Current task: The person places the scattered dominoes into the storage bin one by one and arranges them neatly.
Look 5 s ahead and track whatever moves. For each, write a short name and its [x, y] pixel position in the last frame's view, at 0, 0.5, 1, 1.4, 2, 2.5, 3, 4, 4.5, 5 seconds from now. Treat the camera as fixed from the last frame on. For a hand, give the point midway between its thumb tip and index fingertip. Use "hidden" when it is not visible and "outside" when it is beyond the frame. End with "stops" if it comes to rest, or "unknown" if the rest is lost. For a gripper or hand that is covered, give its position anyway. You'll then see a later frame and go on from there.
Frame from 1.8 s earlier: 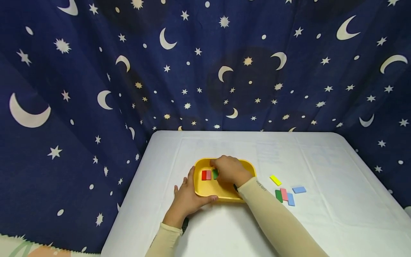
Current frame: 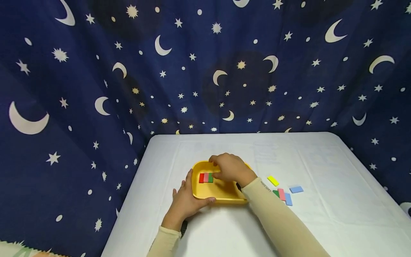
pink domino: [281, 194] [281, 194] [281, 194] [281, 194] [281, 194] [281, 194] [281, 194] [282, 193] [281, 192] [282, 184]
right hand: [218, 170] [236, 164] [262, 167] [275, 171] [276, 173] [276, 173] [280, 180] [288, 190] [289, 190] [288, 182]

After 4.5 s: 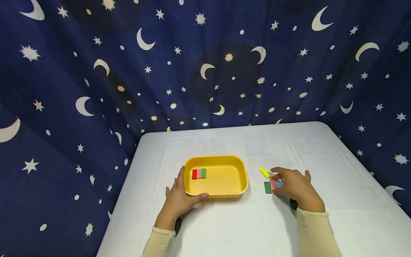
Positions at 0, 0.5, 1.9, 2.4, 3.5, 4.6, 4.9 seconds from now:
pink domino: [273, 184] [273, 177] [211, 163] [208, 170] [207, 173] stops
right hand: [280, 182] [279, 174] [215, 162] [213, 168] [212, 172] stops

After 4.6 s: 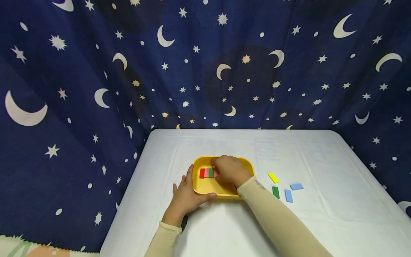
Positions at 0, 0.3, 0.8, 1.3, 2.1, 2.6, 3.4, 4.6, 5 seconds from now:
right hand: [221, 173] [221, 173] [221, 175] [223, 170] [249, 166] [263, 170] [284, 187] stops

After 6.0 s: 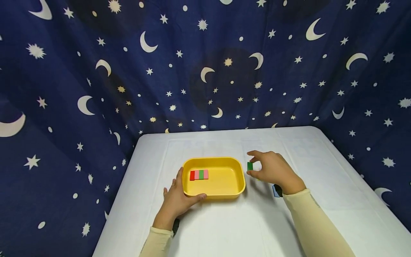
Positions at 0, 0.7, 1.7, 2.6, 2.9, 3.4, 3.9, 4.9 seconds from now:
dark green domino: [250, 166] [226, 160] [208, 161] [208, 171] stops
right hand: [254, 164] [230, 159] [211, 162] [212, 171] [217, 174] [218, 175] [216, 174] [214, 173]

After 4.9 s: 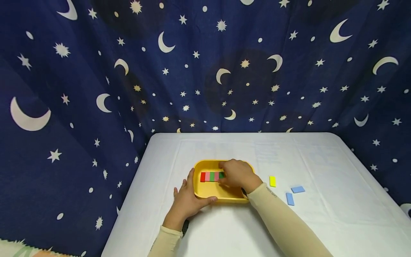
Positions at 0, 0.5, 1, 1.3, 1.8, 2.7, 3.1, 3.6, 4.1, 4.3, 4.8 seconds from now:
right hand: [226, 176] [236, 165] [249, 165] [253, 162] [272, 161] [278, 182] [279, 183] [279, 183] [278, 183] [277, 182] [275, 172]

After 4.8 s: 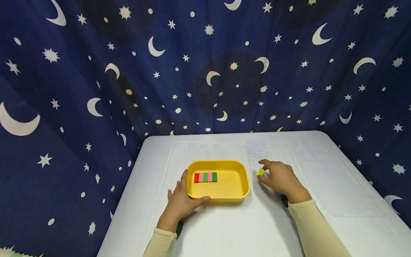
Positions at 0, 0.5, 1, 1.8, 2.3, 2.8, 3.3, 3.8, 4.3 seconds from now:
yellow domino: [261, 172] [251, 157] [231, 150] [214, 151] [212, 157] [207, 166] [212, 172] [216, 175] [218, 176]
right hand: [266, 170] [256, 155] [237, 148] [220, 149] [217, 155] [212, 166] [218, 173] [222, 175] [225, 176]

